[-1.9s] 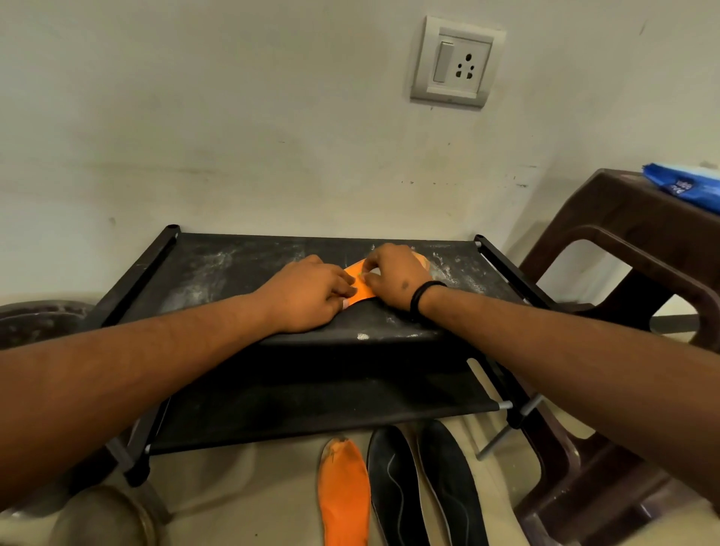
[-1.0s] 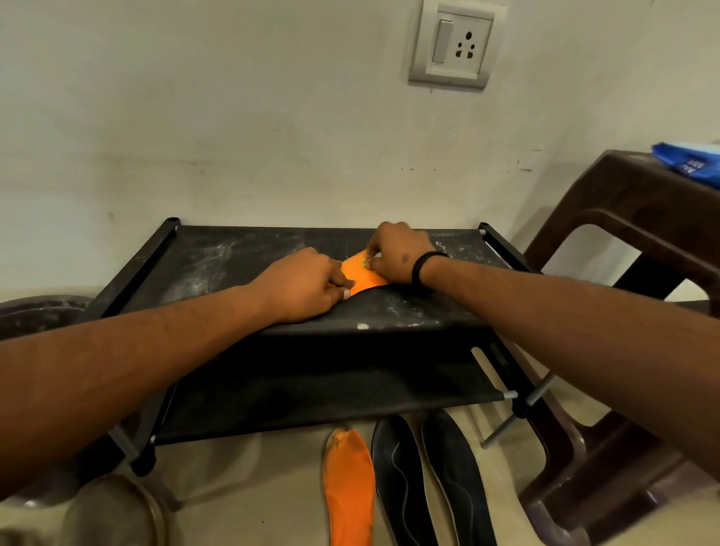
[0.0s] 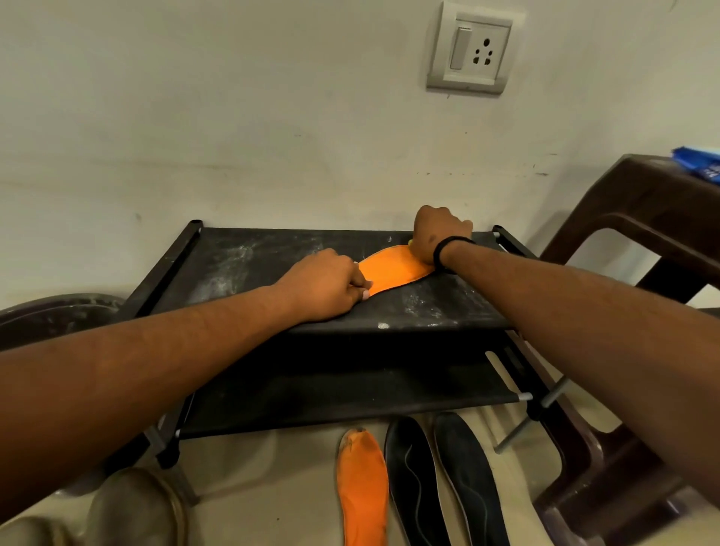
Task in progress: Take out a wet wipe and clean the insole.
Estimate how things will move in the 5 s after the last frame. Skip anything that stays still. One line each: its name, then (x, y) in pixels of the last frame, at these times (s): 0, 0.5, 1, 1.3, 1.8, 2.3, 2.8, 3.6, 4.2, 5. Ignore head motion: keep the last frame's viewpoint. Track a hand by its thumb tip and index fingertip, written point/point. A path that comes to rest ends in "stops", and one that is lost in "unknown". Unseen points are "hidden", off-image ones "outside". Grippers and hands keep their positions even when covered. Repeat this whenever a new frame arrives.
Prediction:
orange insole: (376, 272) (374, 275) (391, 267) stops
white wet wipe: (390, 270) (420, 275) (460, 260) (458, 257) (448, 261) (420, 245) (380, 256) (405, 271) (408, 262) (418, 247)
left hand: (368, 288)/(368, 284) (368, 287)/(371, 284) (384, 279)/(366, 280) (389, 282)/(389, 276) (388, 283)/(388, 279) (387, 283)/(388, 279) (385, 284)/(387, 282) (384, 286)/(387, 282) (384, 285)/(386, 282) (428, 305)/(375, 299)
right hand: (416, 238)/(420, 232) (387, 255)/(387, 257) (443, 242)/(436, 236) (443, 230)/(430, 233) (435, 242)/(426, 237) (432, 242)/(426, 241) (386, 252)/(384, 254) (418, 267)/(406, 269) (424, 259)/(409, 261) (429, 250)/(421, 251)

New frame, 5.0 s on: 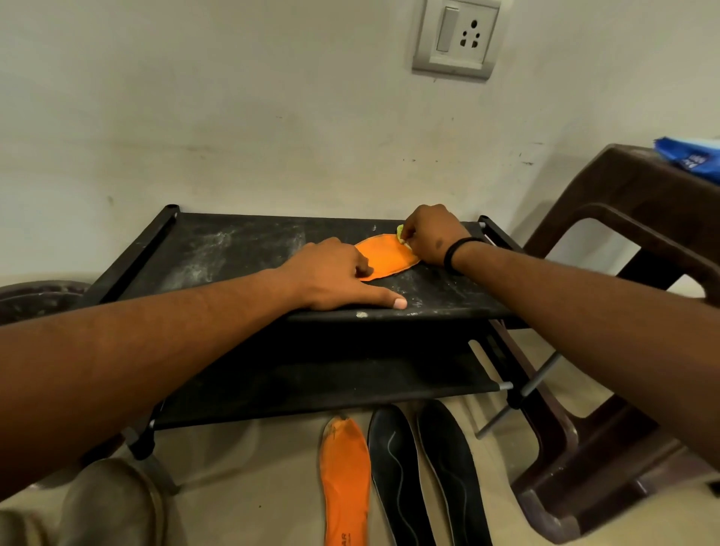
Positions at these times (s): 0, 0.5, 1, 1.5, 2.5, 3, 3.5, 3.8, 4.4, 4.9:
orange insole: (376, 258) (375, 255) (370, 251) (364, 249) (369, 256) (365, 253) (368, 257) (364, 265) (352, 269) (353, 263)
white wet wipe: (402, 235) (423, 260) (384, 270) (374, 262) (408, 259) (416, 275) (405, 242) (350, 247) (369, 269) (378, 267)
left hand: (408, 292)/(357, 287) (408, 305)/(369, 277) (408, 305)/(366, 285) (407, 302)/(364, 294) (411, 302)/(365, 277) (408, 303)/(359, 287) (384, 287)/(364, 278) (359, 275)/(358, 270) (342, 268)/(348, 266) (346, 265)/(346, 260)
right hand: (413, 237)/(405, 239) (409, 242)/(404, 239) (394, 266)/(388, 267) (387, 255)/(377, 259) (395, 244)/(394, 246) (389, 267)/(397, 266) (392, 229)/(402, 224) (355, 242)/(359, 245) (364, 258)/(371, 261) (376, 263)/(384, 265)

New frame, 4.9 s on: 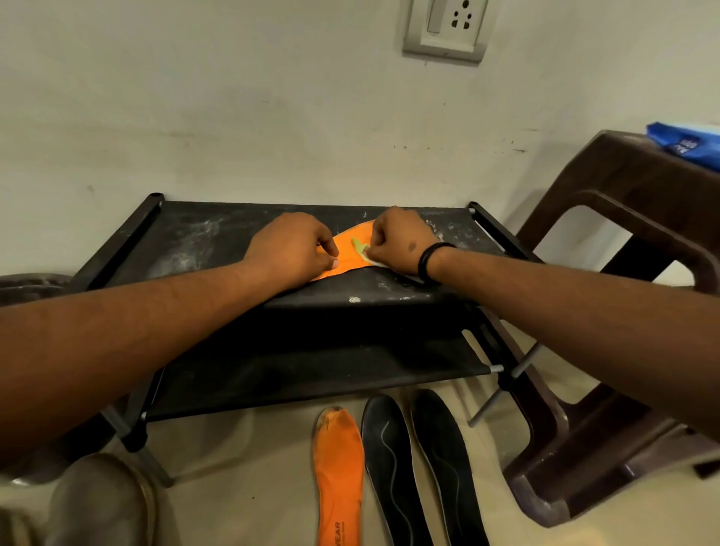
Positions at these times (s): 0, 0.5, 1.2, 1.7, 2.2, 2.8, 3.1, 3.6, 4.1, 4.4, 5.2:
orange insole: (344, 252) (342, 250) (337, 247) (345, 199) outside outside outside (253, 535) (258, 461) stops
orange insole: (339, 483) (339, 483) (339, 483) (339, 483) (339, 483) (339, 483) (339, 483) (339, 483) (339, 483) (339, 487) (317, 477)
white wet wipe: (369, 257) (386, 225) (393, 236) (382, 266) (341, 535) outside outside (281, 516) (345, 495) (356, 520) (356, 537)
left hand: (337, 254)/(336, 249) (338, 258)/(315, 244) (337, 233)/(322, 233) (310, 178)/(311, 199) outside outside outside (236, 529)/(230, 519) (309, 529)/(317, 509) outside/(308, 544) (306, 476)/(288, 473)
right hand: (367, 252)/(376, 254) (393, 218)/(401, 217) (362, 202)/(372, 210) (372, 211)/(394, 230) (341, 531)/(351, 545) outside (306, 545)/(304, 534) (284, 507)/(284, 501) (363, 496)/(357, 485) (367, 514)/(365, 515) (329, 471)/(331, 467)

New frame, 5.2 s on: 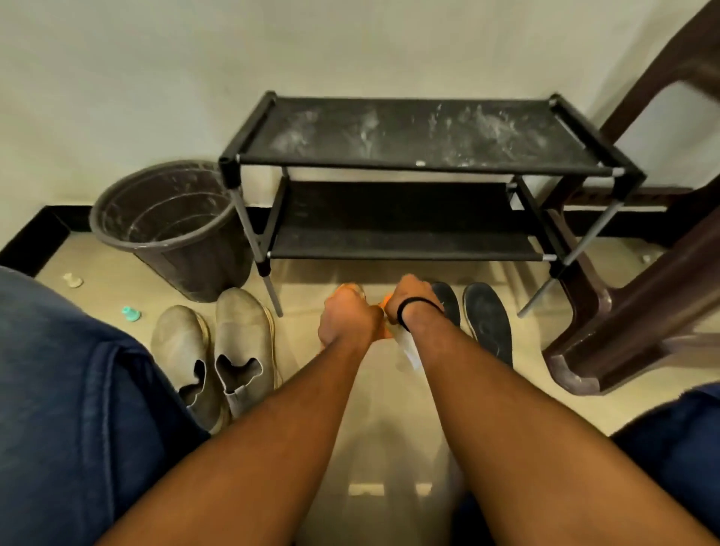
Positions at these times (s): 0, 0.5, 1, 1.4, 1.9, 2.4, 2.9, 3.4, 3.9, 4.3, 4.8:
orange insole: (382, 316) (377, 132) (403, 146) (404, 167) (420, 159) (422, 154) (422, 149) (421, 148) (420, 146) (421, 146) (411, 152)
white wet wipe: (407, 347) (440, 118) (479, 138) (486, 124) (442, 129) (476, 153) (479, 157) (477, 154) (474, 147) (471, 153) (453, 163)
left hand: (375, 300)/(362, 299) (427, 9)/(399, 8) (415, 114)/(414, 111) (428, 135)/(416, 122) (424, 137)/(408, 129) (425, 139)/(406, 143) (420, 147)/(396, 157) (421, 148)/(401, 152) (422, 146)/(405, 144) (423, 145)/(405, 146) (420, 145)/(400, 151)
right hand: (391, 302)/(393, 303) (398, 94)/(406, 83) (464, 114)/(466, 111) (465, 107)/(461, 104) (445, 128)/(449, 130) (452, 124)/(448, 128) (462, 125)/(459, 134) (462, 119)/(463, 128) (469, 117)/(470, 122) (449, 130)/(447, 132) (425, 133)/(424, 141)

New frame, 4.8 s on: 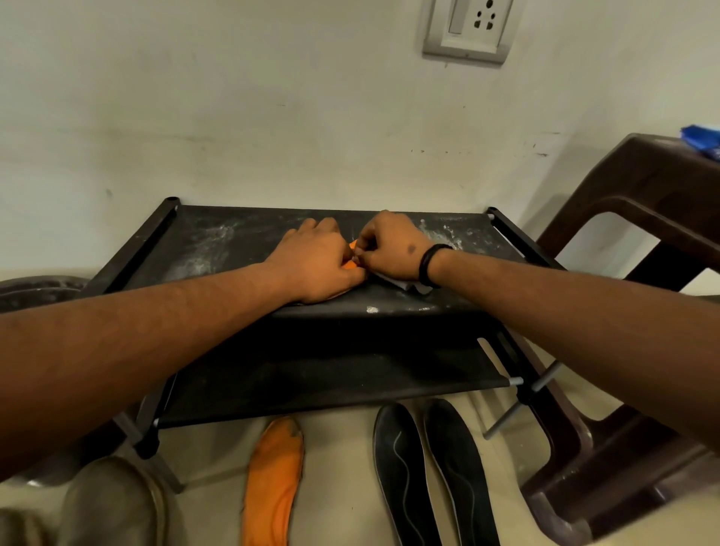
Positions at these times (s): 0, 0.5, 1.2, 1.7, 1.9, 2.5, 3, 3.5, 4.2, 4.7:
white wet wipe: (404, 284) (395, 275) (355, 240) (367, 231) (413, 252) (439, 261) (443, 272) (393, 252) (373, 252) (360, 247)
left hand: (366, 268)/(341, 270) (366, 270)/(341, 266) (366, 270)/(348, 261) (367, 269)/(351, 256) (368, 270)/(351, 255) (369, 271)/(348, 259) (368, 271)/(347, 259) (367, 271)/(349, 258) (368, 269)/(348, 263) (367, 270)/(345, 265)
right hand: (369, 250)/(368, 257) (371, 243)/(367, 247) (369, 240)/(359, 242) (377, 224)/(381, 228) (386, 220)/(391, 224) (416, 228)/(416, 235) (422, 242)/(422, 251) (402, 251)/(401, 260) (382, 247)/(384, 250) (373, 248)/(371, 252)

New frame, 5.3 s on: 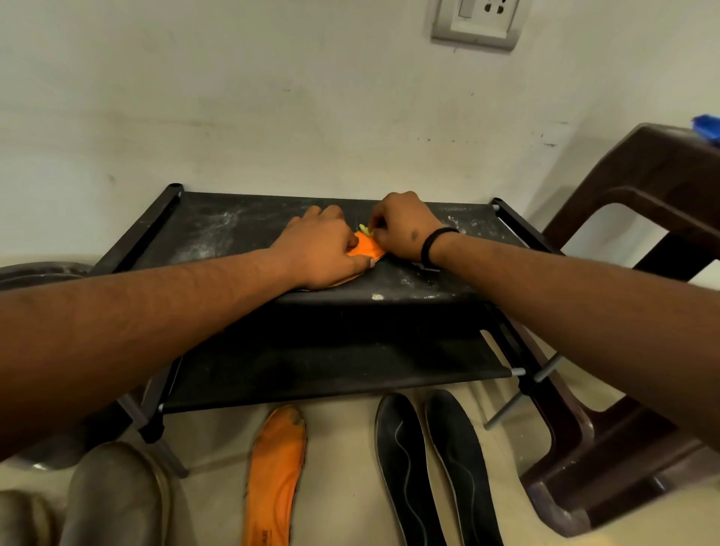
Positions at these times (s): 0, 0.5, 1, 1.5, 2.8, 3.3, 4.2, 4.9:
white wet wipe: (366, 230) (427, 255) (411, 249) (411, 257) (423, 263) (425, 261) (433, 266) (438, 257)
left hand: (372, 259)/(352, 252) (384, 261)/(346, 255) (382, 257)/(335, 253) (380, 257)/(333, 253) (375, 258)/(331, 253) (380, 256)/(332, 252) (378, 257)/(333, 252) (351, 267)/(355, 260)
right hand: (380, 230)/(375, 233) (390, 213)/(389, 212) (384, 213)/(383, 213) (383, 218)/(383, 218) (395, 229)/(391, 229) (402, 226)/(404, 231) (392, 233)/(393, 236) (404, 223)/(407, 224)

